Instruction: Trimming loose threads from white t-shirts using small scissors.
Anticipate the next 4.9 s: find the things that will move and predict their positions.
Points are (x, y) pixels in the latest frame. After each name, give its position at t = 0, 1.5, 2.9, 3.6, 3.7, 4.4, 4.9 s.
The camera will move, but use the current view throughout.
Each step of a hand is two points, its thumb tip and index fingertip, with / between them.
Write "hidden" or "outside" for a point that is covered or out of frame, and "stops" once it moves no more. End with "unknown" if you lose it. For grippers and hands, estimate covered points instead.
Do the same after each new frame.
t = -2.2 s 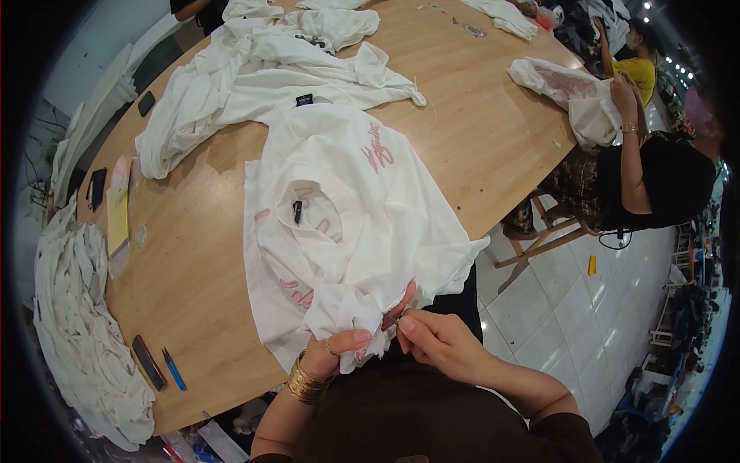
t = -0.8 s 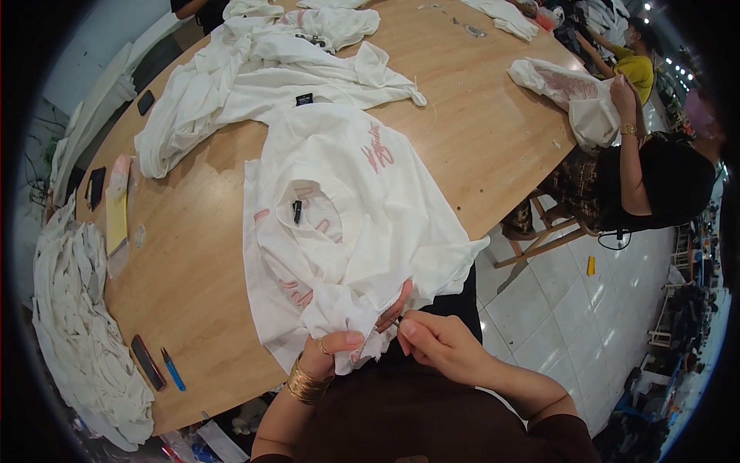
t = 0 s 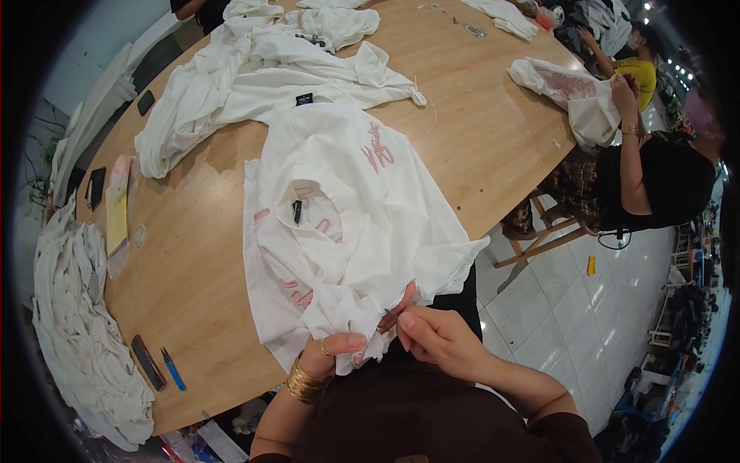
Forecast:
blue-handled thread snips: (401, 318) (446, 304) (403, 328) stops
left hand: (356, 337)/(366, 314) (368, 323)/(376, 302) (361, 326)/(365, 310) (367, 330)/(370, 317) (365, 331)/(368, 318) (358, 335)/(364, 318) (341, 335)/(363, 299)
right hand: (404, 317)/(404, 343) (425, 316)/(427, 293) (414, 320)/(399, 345) (405, 316)/(404, 347) (404, 315)/(406, 347) (404, 317)/(410, 348) (402, 319)/(410, 353)

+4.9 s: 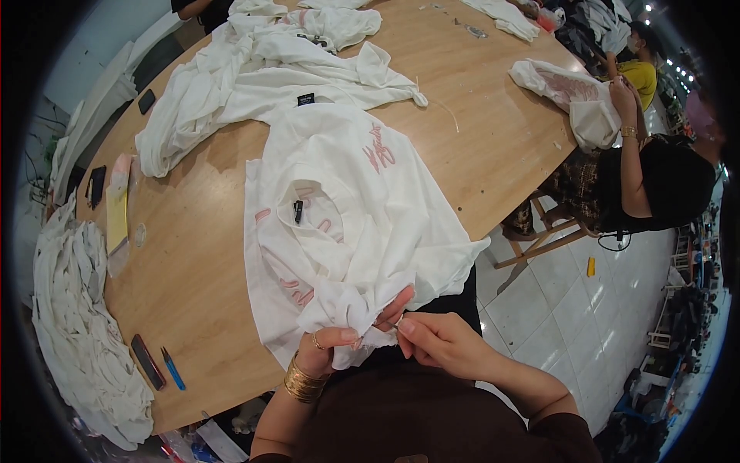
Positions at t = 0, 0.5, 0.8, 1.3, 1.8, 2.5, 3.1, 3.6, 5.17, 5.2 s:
blue-handled thread snips: (400, 325) (400, 324) (397, 327) (396, 331) (394, 329) (392, 331) (425, 301) (442, 300) (391, 342) (391, 342)
left hand: (342, 335)/(364, 299) (353, 338)/(362, 316) (356, 342)/(364, 315) (340, 345)/(368, 317) (350, 345)/(364, 311) (351, 348)/(367, 311) (367, 315)/(371, 304) (345, 324)/(356, 299) (344, 348)/(361, 314) (343, 347)/(361, 313)
right hand: (403, 320)/(410, 353) (402, 320)/(409, 352) (401, 320)/(408, 352) (401, 325)/(411, 357) (397, 322)/(409, 356) (396, 325)/(407, 358) (415, 308)/(408, 286) (411, 303)/(416, 284) (394, 332)/(396, 364) (393, 333)/(395, 363)

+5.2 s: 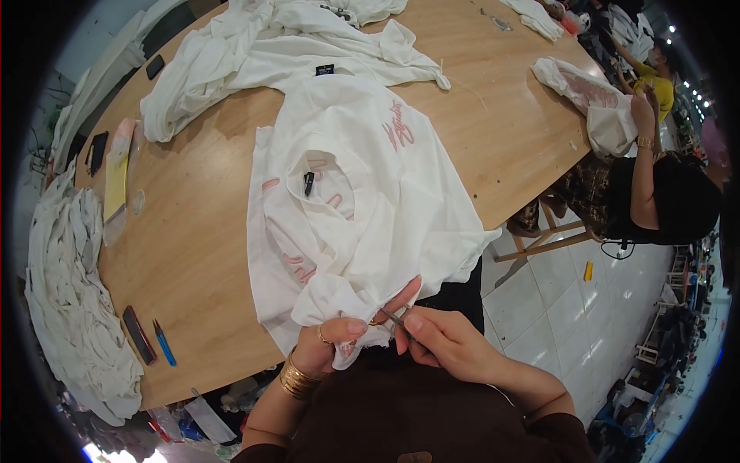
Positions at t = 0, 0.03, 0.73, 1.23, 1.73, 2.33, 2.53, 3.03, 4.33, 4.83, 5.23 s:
blue-handled thread snips: (405, 326) (405, 326) (402, 320) (412, 306) (433, 286) (421, 314) (414, 320) (413, 318) (407, 319) (407, 318) (406, 312)
left hand: (350, 330)/(369, 295) (350, 329)/(368, 294) (363, 325)/(373, 311) (352, 327)/(357, 311) (366, 306)/(377, 282) (356, 316)/(378, 275) (347, 316)/(375, 286) (357, 319)/(380, 283) (363, 334)/(369, 298) (363, 335)/(371, 303) (364, 339)/(372, 297)
right hand: (410, 317)/(407, 350) (409, 317)/(407, 349) (406, 316)/(401, 341) (408, 315)/(409, 318) (424, 287)/(422, 267) (432, 302)/(417, 318) (420, 303)/(404, 335) (414, 301)/(403, 336) (414, 308)/(411, 343) stops

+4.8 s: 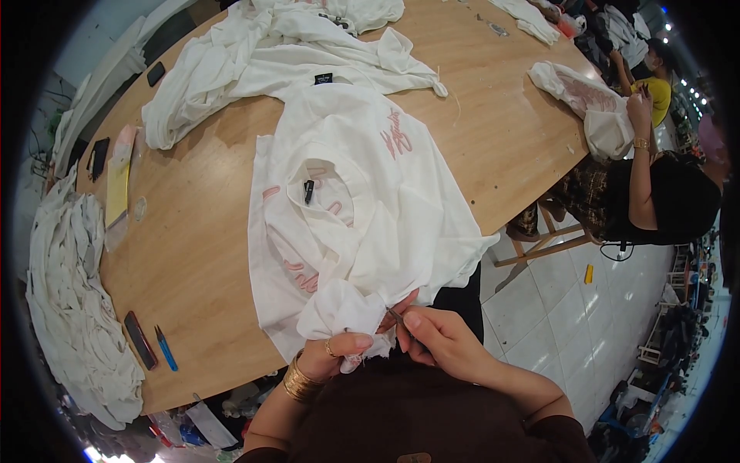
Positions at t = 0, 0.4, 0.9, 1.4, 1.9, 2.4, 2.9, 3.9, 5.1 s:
blue-handled thread snips: (405, 323) (404, 317) (405, 322) (404, 320) (404, 319) (403, 319) (404, 319) (398, 327) (425, 313)
left hand: (362, 340)/(370, 309) (362, 344)/(371, 303) (356, 340)/(366, 311) (365, 340)/(369, 315) (375, 345)/(380, 324) (360, 348)/(370, 310) (356, 343)/(369, 312) (343, 342)/(364, 305) (356, 327)/(367, 306)
right hand: (408, 313)/(407, 347) (408, 309)/(406, 345) (410, 314)/(410, 347) (408, 314)/(408, 345) (408, 313)/(406, 346) (408, 312)/(407, 344) (408, 316)/(408, 346) (402, 324)/(404, 347) (410, 308)/(416, 286)

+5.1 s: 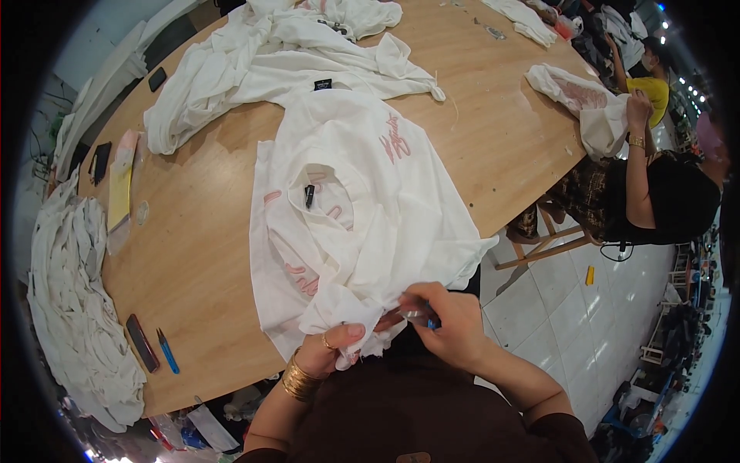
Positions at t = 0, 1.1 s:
left hand: (355, 328)/(365, 308) (372, 311)/(370, 298)
right hand: (409, 309)/(413, 287) (418, 321)/(418, 293)

